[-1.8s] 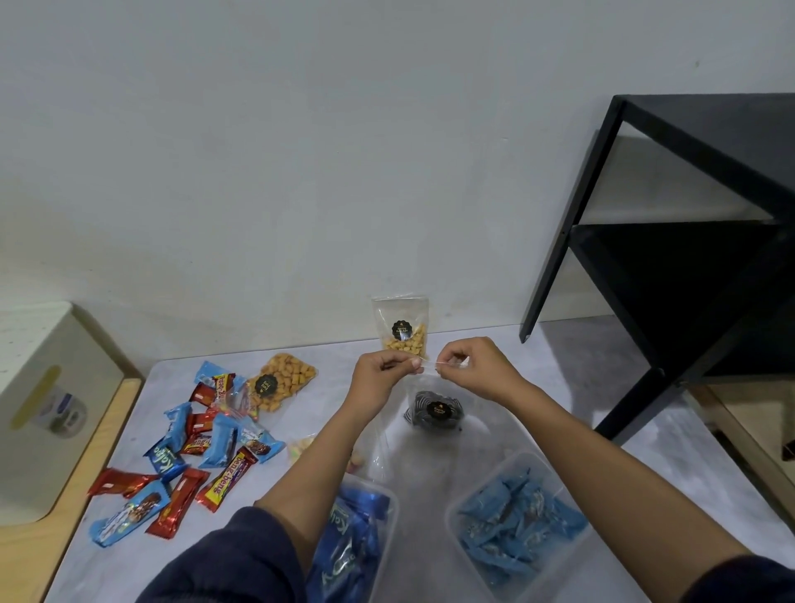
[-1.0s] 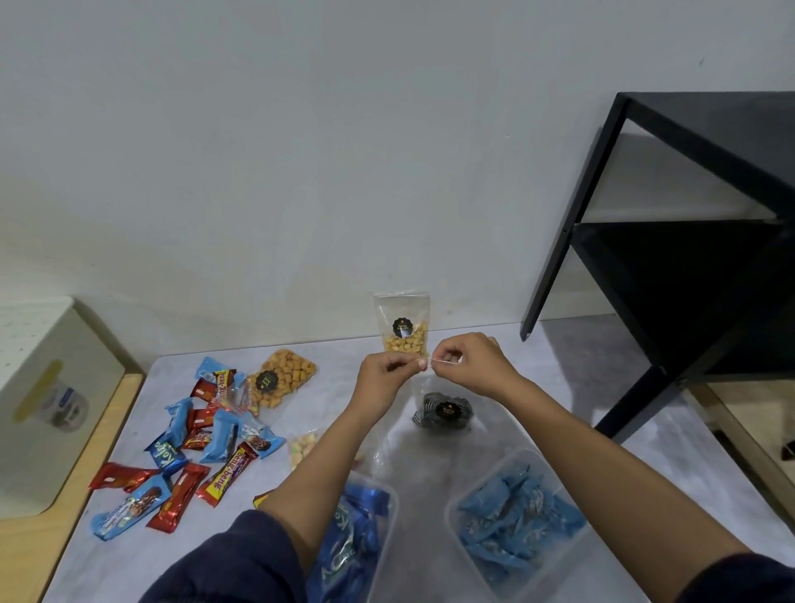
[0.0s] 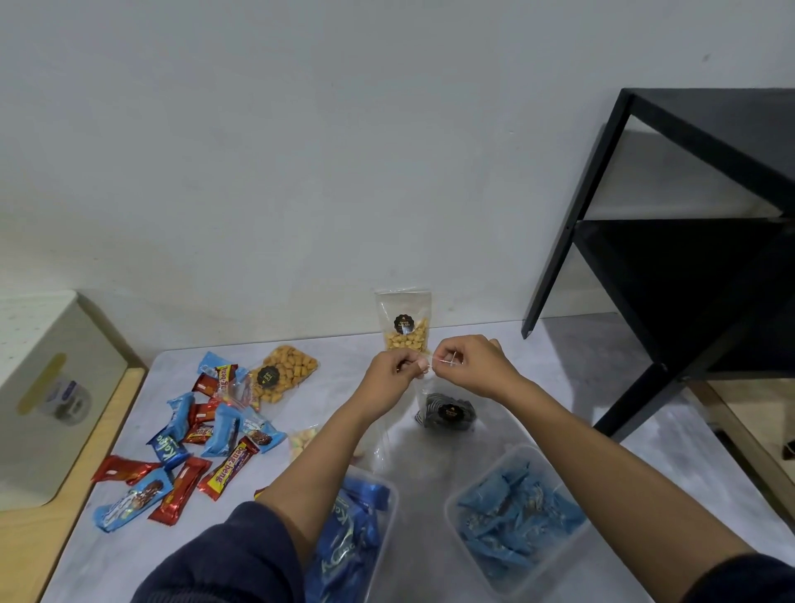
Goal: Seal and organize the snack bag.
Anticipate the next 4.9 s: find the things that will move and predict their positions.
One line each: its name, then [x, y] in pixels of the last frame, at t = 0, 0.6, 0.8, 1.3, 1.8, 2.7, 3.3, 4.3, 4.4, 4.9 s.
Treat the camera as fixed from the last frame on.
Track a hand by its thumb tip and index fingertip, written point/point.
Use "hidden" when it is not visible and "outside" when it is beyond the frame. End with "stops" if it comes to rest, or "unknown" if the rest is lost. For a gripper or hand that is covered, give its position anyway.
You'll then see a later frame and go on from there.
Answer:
left hand: [425, 359]/[429, 366] [423, 360]/[428, 369] [416, 357]/[420, 366] [412, 352]/[417, 356] [422, 358]/[418, 366] [433, 375]/[438, 376] [432, 375]/[438, 376] [433, 373]/[440, 371] [431, 371]/[438, 371] [432, 366]/[436, 368]
right hand: [432, 359]/[436, 368] [430, 364]/[433, 367] [450, 369]/[453, 371] [462, 366]/[468, 373] [457, 365]/[458, 371] [450, 369]/[454, 382] [455, 371]/[454, 383] [451, 374]/[443, 374] [464, 381]/[455, 382] [469, 372]/[462, 371]

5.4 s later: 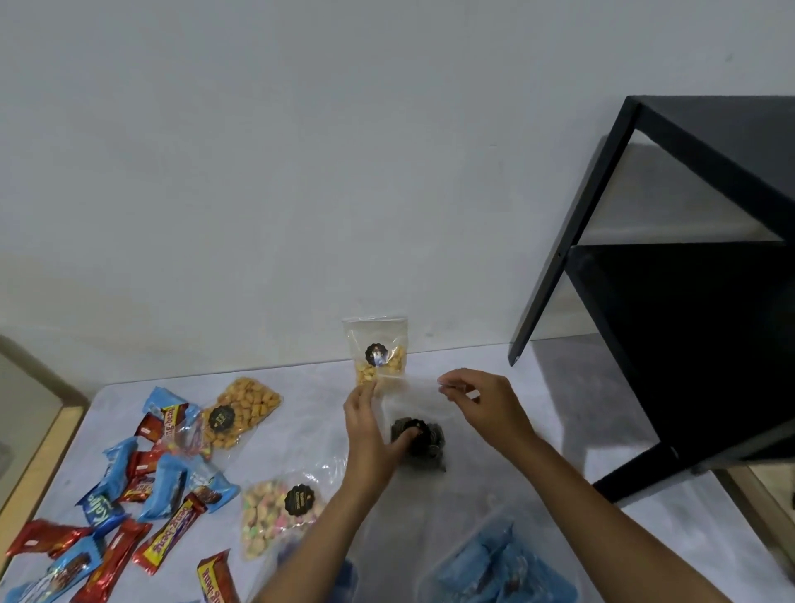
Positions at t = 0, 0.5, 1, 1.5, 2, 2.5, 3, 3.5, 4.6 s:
clear zip bag of dark cookies: [416, 429] [445, 359] [442, 350] stops
clear zip bag of pastel snacks: [287, 506] [287, 506] [287, 506] [287, 506] [292, 506] [324, 465] [418, 460] [414, 459] [409, 468]
left hand: [415, 426]/[376, 379] [438, 382]/[410, 341] [429, 372]/[406, 334] [335, 442]/[336, 425] [326, 467]/[330, 449] [308, 420]/[310, 419] [385, 432]/[388, 427] [377, 425]/[383, 421] [379, 437]/[387, 438]
right hand: [442, 388]/[437, 380] [472, 316]/[475, 312] [468, 320]/[477, 312] [372, 463]/[384, 444] [333, 519]/[349, 508] [362, 445]/[368, 439] [454, 420]/[454, 419] [440, 425]/[441, 426] [432, 433]/[434, 434]

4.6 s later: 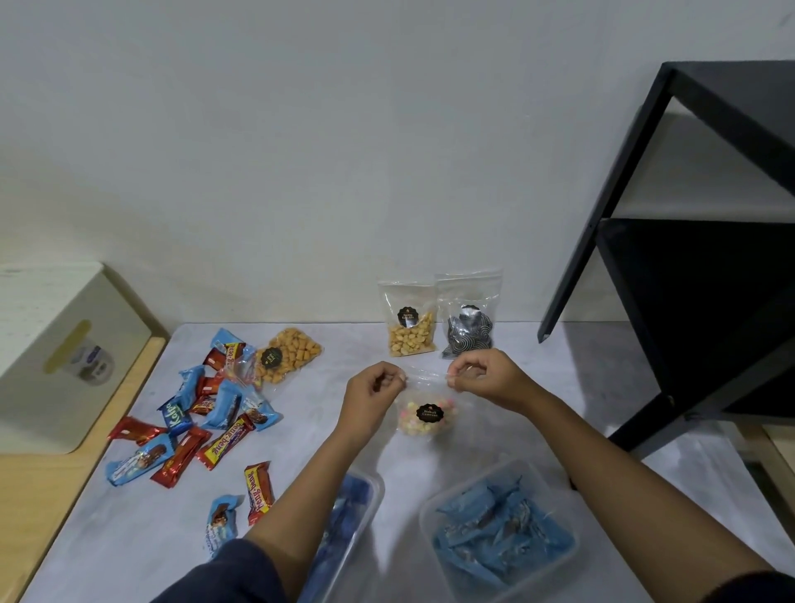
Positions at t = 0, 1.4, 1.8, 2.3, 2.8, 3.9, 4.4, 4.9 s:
left hand: [401, 380]/[408, 380] [412, 381]/[417, 385] [413, 383]/[420, 383] [413, 388]/[422, 387] [414, 389]/[421, 390] [409, 389]/[412, 388] [411, 385]/[416, 383] [399, 366]/[398, 363]
right hand: [449, 381]/[451, 381] [440, 379]/[438, 382] [432, 379]/[436, 380] [425, 385]/[434, 384] [426, 388]/[427, 387] [428, 387]/[428, 390] [424, 382]/[425, 385] [432, 377]/[429, 383]

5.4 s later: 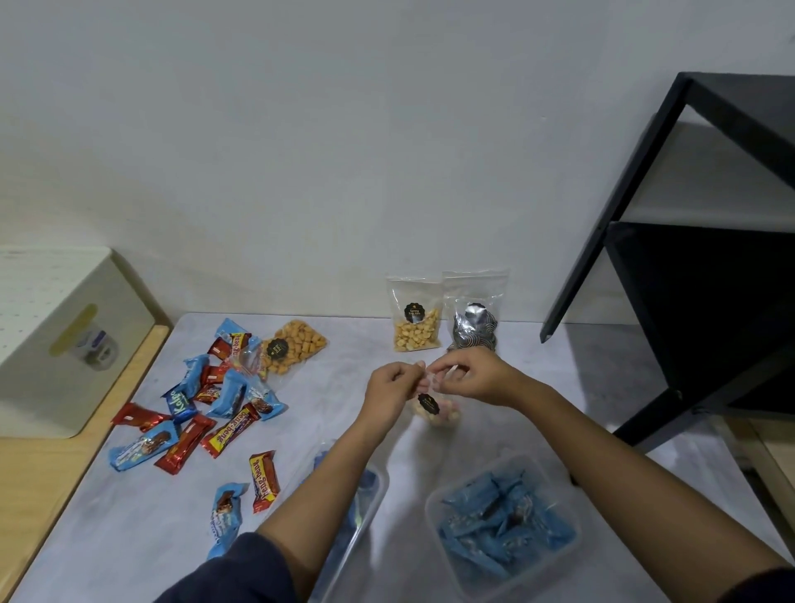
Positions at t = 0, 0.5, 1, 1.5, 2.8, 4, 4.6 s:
clear zip bag of pastel snacks: [436, 404] [439, 406] [441, 405] [442, 404] [432, 378] [419, 328] [419, 328]
left hand: [422, 363]/[429, 379] [429, 377]/[435, 382] [432, 377]/[437, 384] [434, 378]/[440, 385] [422, 361]/[415, 350] [261, 345]/[267, 322] [249, 334]/[264, 326]
right hand: [432, 384]/[425, 374] [445, 377]/[440, 381] [449, 379]/[444, 385] [460, 389]/[445, 388] [445, 366]/[439, 353] [321, 352]/[322, 335] [279, 356]/[276, 352]

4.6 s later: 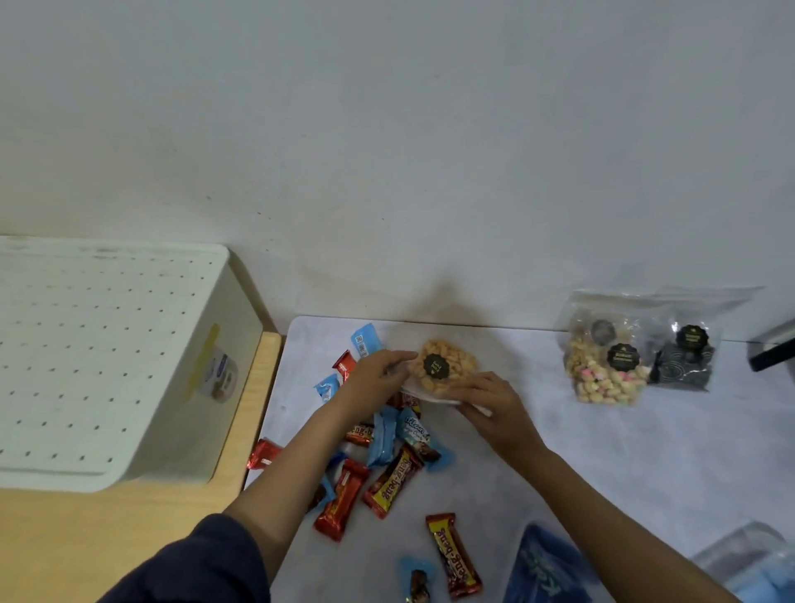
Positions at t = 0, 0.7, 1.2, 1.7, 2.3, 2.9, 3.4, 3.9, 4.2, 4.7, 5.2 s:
clear zip bag of golden-orange snacks: [440, 370] [575, 417] [621, 430] [652, 461] [663, 479] [668, 494] stops
left hand: [409, 363]/[418, 348] [577, 395]/[574, 395] [629, 406]/[604, 376] [645, 426]/[642, 414] [650, 462]/[655, 454] [637, 464]/[657, 473] [639, 469]/[662, 476] [647, 469]/[663, 473] [647, 469]/[664, 474] [644, 459]/[659, 466] [647, 459]/[666, 467]
right hand: [456, 397]/[446, 387] [594, 415]/[613, 364] [651, 429]/[636, 409] [718, 448]/[731, 445] [726, 461]/[733, 471] [727, 488]/[730, 497] [710, 482]/[707, 488] [708, 482]/[707, 491] [689, 476]/[704, 490] [684, 471]/[699, 484] [692, 467]/[689, 470]

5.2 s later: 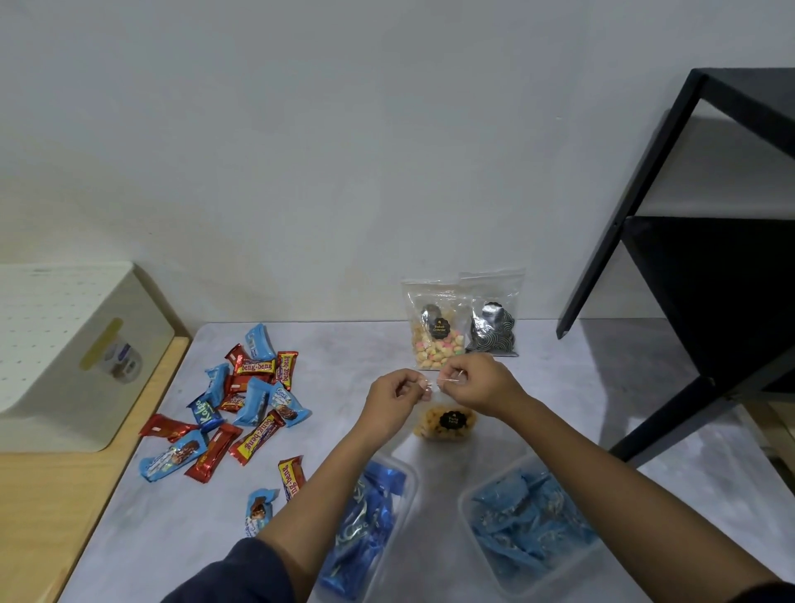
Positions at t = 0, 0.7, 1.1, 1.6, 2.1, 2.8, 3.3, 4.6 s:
clear zip bag of golden-orange snacks: [446, 415] [445, 416] [449, 417] [440, 411] [447, 410] [451, 417] [446, 418] [451, 395]
left hand: [420, 385]/[429, 387] [423, 383]/[431, 387] [428, 384]/[437, 388] [411, 370]/[417, 378] [421, 366]/[414, 366] [437, 393]/[444, 396] [437, 393]/[445, 397] [447, 375]/[433, 357]
right hand: [441, 383]/[439, 386] [438, 378]/[436, 383] [438, 378]/[445, 385] [464, 380]/[464, 384] [472, 380]/[470, 383] [460, 393]/[456, 400] [448, 384]/[448, 394] [478, 379]/[469, 364]

